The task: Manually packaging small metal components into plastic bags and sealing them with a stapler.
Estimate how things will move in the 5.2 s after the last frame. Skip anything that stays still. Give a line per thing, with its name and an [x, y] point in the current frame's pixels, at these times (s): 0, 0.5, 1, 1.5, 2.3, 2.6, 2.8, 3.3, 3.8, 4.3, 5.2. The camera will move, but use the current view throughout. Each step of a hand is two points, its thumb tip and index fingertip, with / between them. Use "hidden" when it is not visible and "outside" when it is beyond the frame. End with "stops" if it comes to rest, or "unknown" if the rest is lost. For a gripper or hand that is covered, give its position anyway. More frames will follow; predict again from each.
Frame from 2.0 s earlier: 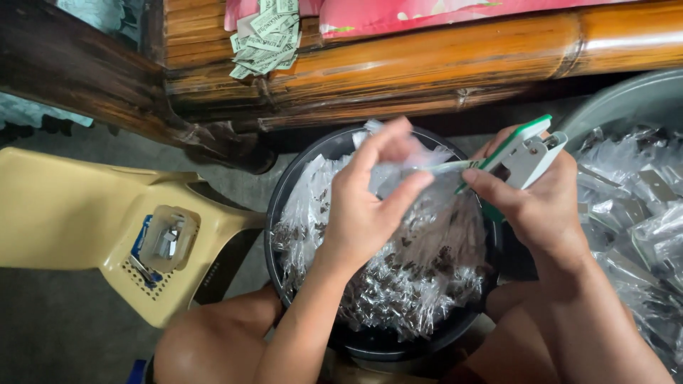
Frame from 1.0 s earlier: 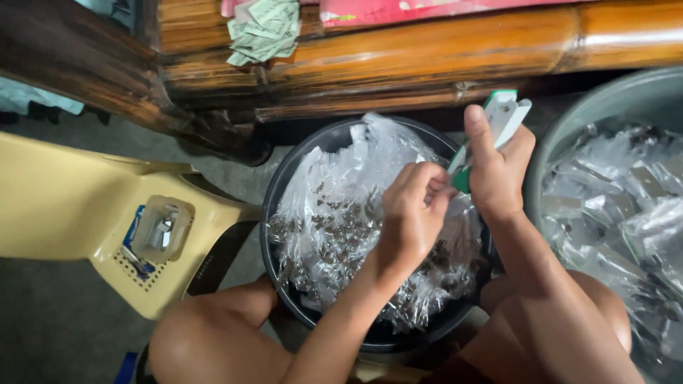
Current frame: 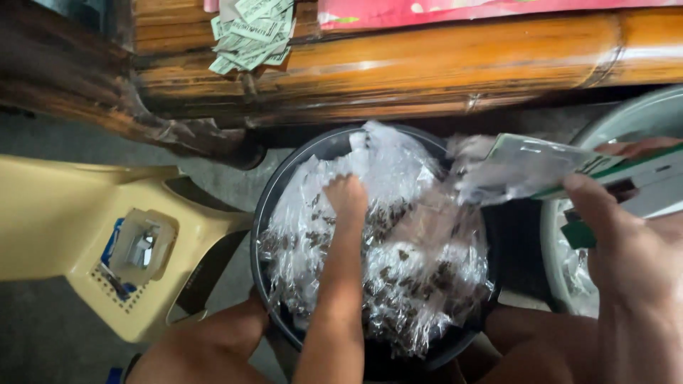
green and white stapler: [630, 187] [527, 171] [560, 192] [559, 200] [553, 166] [523, 178] [517, 170] [531, 181] [540, 203] [511, 211] [516, 263]
labelled bunch of clear plastic packets: [518, 171] [454, 198] [462, 201] [471, 225] [487, 252] [473, 253] [474, 253] [478, 257] [479, 270] [477, 296] [441, 275]
left hand: [355, 183]/[353, 182] [382, 170]/[376, 165] [492, 263]/[466, 222] [488, 255]/[497, 217] [482, 233]/[474, 219] [467, 228]/[462, 224] [473, 231]/[469, 226] [476, 237]/[473, 227] [473, 256]/[470, 245] [471, 275]/[468, 266] [427, 273]/[412, 246]
right hand: [580, 185]/[629, 152] [482, 194]/[510, 172] [501, 205]/[521, 186] [500, 221]/[523, 194] [532, 134]/[528, 175] [500, 153]/[504, 188] [495, 143]/[497, 177] [512, 147]/[515, 188] [532, 176]/[519, 210] [492, 184]/[499, 213] [464, 267]/[487, 258]

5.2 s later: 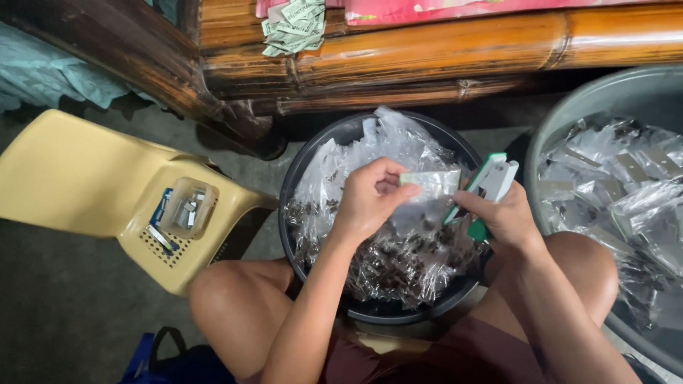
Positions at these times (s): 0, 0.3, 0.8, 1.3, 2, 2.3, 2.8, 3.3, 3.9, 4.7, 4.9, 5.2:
green and white stapler: [487, 190] [468, 197] [475, 186] [475, 194] hidden hidden hidden [534, 179] [559, 170] [599, 120] [599, 122] [591, 128]
labelled bunch of clear plastic packets: [430, 199] [428, 194] [419, 210] [434, 225] [675, 198] outside hidden hidden hidden hidden hidden hidden
left hand: [419, 190]/[408, 174] [446, 220]/[400, 159] [407, 176]/[409, 146] [427, 217]/[431, 167] [395, 264]/[401, 248] [394, 256]/[397, 239] [315, 106]/[322, 103] [308, 5]/outside outside [467, 175]/[454, 169] [450, 199]/[455, 191] [433, 193]/[428, 197]
right hand: [448, 197]/[466, 190] [434, 206]/[454, 192] [450, 205]/[463, 189] [451, 215]/[469, 189] unknown

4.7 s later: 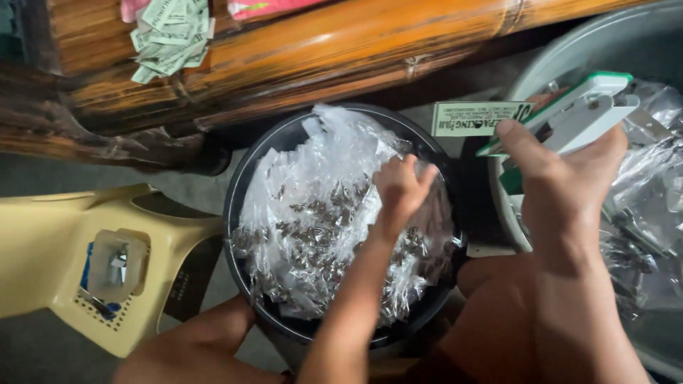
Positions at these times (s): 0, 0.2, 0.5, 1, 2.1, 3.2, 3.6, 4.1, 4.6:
green and white stapler: [571, 119] [571, 122] [561, 127] [473, 178] [502, 224] [489, 162] [574, 141] [506, 163] [508, 190]
pale green printed label: [480, 118] [476, 118] [471, 125] [416, 195] [397, 238] [410, 182] [475, 129] [443, 176] [428, 185]
small clear plastic packet: hidden hidden [398, 210] [381, 217] [410, 284] [406, 224] [469, 148] [445, 203] [422, 214]
left hand: [432, 170]/[416, 166] [420, 193]/[424, 184] [398, 194]/[394, 198] [379, 188]/[356, 189] [411, 277]/[412, 258] [414, 199]/[405, 189] [406, 201]/[396, 205] [369, 189]/[364, 185] [415, 277]/[381, 262]
right hand: [514, 130]/[537, 105] [514, 132]/[532, 112] [509, 140]/[522, 121] [443, 197]/[465, 177] [445, 244]/[460, 218] [445, 180]/[457, 155] [515, 143]/[555, 125] [473, 177]/[494, 154] [454, 192]/[488, 175]

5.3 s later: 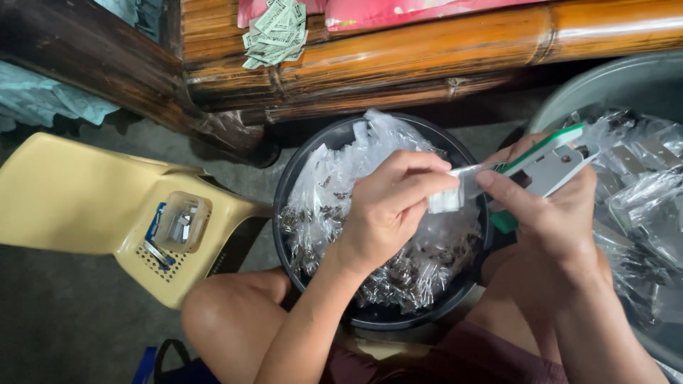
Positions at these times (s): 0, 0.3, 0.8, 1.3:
green and white stapler: [542, 167] [534, 171] [498, 140] [517, 131]
pale green printed label: [461, 176] [449, 167] [452, 188] [433, 136]
small clear plastic packet: [452, 201] [447, 207] [457, 218] [431, 166]
left hand: [435, 185]/[455, 182] [438, 194]/[447, 176] [464, 192]/[454, 192] [418, 149]/[416, 141]
right hand: [487, 186]/[504, 173] [483, 181]/[505, 165] [484, 119]/[485, 154] [483, 145]/[492, 128]

